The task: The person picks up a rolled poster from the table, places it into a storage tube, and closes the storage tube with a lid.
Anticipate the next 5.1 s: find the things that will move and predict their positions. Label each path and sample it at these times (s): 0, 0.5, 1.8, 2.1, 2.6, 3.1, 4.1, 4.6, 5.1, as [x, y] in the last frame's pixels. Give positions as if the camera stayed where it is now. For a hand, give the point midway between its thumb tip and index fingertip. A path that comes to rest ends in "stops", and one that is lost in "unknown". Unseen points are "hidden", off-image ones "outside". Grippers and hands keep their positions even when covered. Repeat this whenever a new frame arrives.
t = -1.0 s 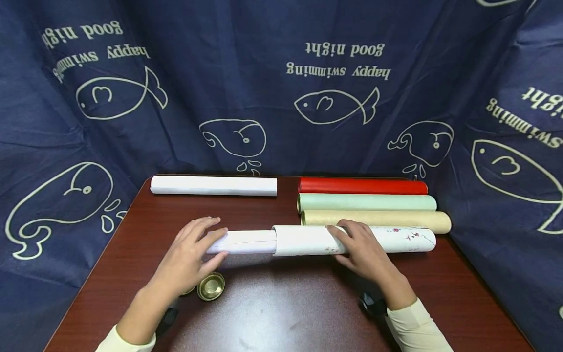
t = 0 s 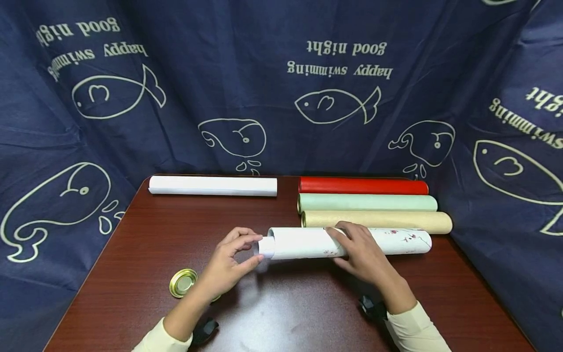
white floral storage tube: [350, 242] [349, 243] [350, 246] [350, 247] [347, 249] [349, 249] [364, 242] [376, 224] [375, 218]
red storage tube: [363, 186] [363, 186] [363, 186] [363, 186] [363, 186] [363, 186] [363, 186] [361, 177] [358, 170]
gold metal lid: hidden hidden [216, 288] [239, 272] [264, 253] [265, 252] [285, 240] [297, 229] [303, 216]
cream storage tube: [376, 220] [376, 220] [376, 220] [376, 220] [376, 220] [376, 220] [376, 220] [373, 206] [369, 198]
mint green storage tube: [368, 202] [368, 202] [368, 202] [368, 202] [368, 202] [368, 202] [368, 202] [364, 191] [361, 184]
left hand: [268, 249] [272, 250] [231, 291] [253, 272] [271, 252] [275, 253] [256, 246] [201, 245] [192, 244]
right hand: [335, 245] [334, 246] [336, 249] [334, 250] [330, 253] [330, 253] [343, 244] [351, 228] [354, 219]

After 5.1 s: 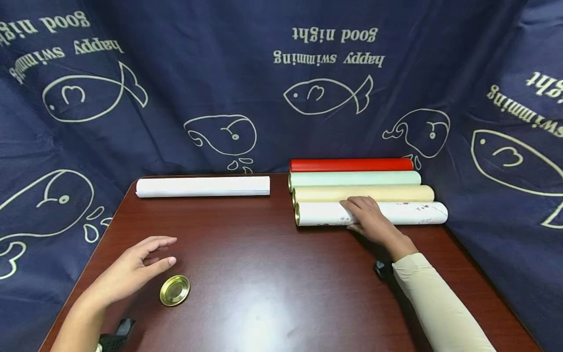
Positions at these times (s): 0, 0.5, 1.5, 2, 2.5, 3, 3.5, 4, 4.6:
red storage tube: [352, 165] [352, 164] [345, 165] [328, 167] [305, 168] [298, 165] [327, 162] [370, 191] [383, 228]
rolled white poster: [203, 187] [203, 187] [202, 190] [194, 198] [172, 215] [164, 223] [169, 225] [178, 226] [199, 242]
left hand: [180, 251] [190, 229] [215, 190] [204, 197] [182, 216] [176, 226] [179, 229] [184, 230] [204, 243]
right hand: [349, 215] [354, 193] [325, 163] [301, 164] [279, 172] [273, 166] [295, 164] [338, 191] [349, 229]

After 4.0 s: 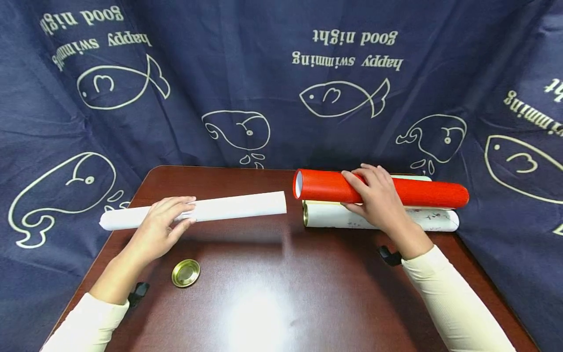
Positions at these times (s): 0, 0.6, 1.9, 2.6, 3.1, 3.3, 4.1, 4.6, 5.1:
red storage tube: [381, 190] [392, 226] [369, 238] [362, 242] [372, 243] [370, 243] [361, 243] stops
rolled white poster: [194, 211] [213, 227] [240, 237] [265, 239] [278, 236] [277, 240] [265, 246] [271, 243] [276, 243]
left hand: [198, 216] [217, 230] [270, 244] [282, 248] [238, 243] [232, 244] [259, 248] [274, 245] [278, 248]
right hand: [348, 188] [357, 226] [334, 238] [326, 242] [335, 242] [333, 242] stops

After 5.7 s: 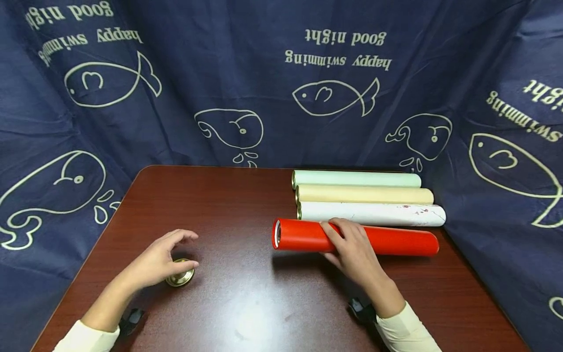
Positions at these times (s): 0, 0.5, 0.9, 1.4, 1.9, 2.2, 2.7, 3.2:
white floral storage tube: [371, 214] [371, 214] [371, 214] [371, 214] [371, 214] [371, 214] [371, 214] [368, 195]
red storage tube: [355, 239] [354, 240] [353, 241] [350, 244] [348, 245] [353, 244] [371, 233] [372, 213]
gold metal lid: [299, 212] [299, 212] [299, 212] [299, 212] [299, 212] [299, 212] [299, 212] [301, 199]
gold metal lid: [180, 273] [181, 271] [202, 265] [254, 246] [269, 249] [273, 249] [296, 232] [300, 215]
cream storage tube: [365, 195] [365, 195] [365, 195] [365, 195] [365, 195] [365, 195] [365, 195] [360, 181]
mint green storage tube: [357, 179] [357, 179] [357, 179] [357, 179] [357, 179] [357, 179] [357, 179] [353, 165]
left hand: [204, 252] [194, 275] [215, 265] [260, 249] [278, 251] [283, 251] [261, 252] [220, 255]
right hand: [327, 239] [326, 239] [324, 241] [320, 246] [319, 249] [323, 250] [341, 235] [340, 217]

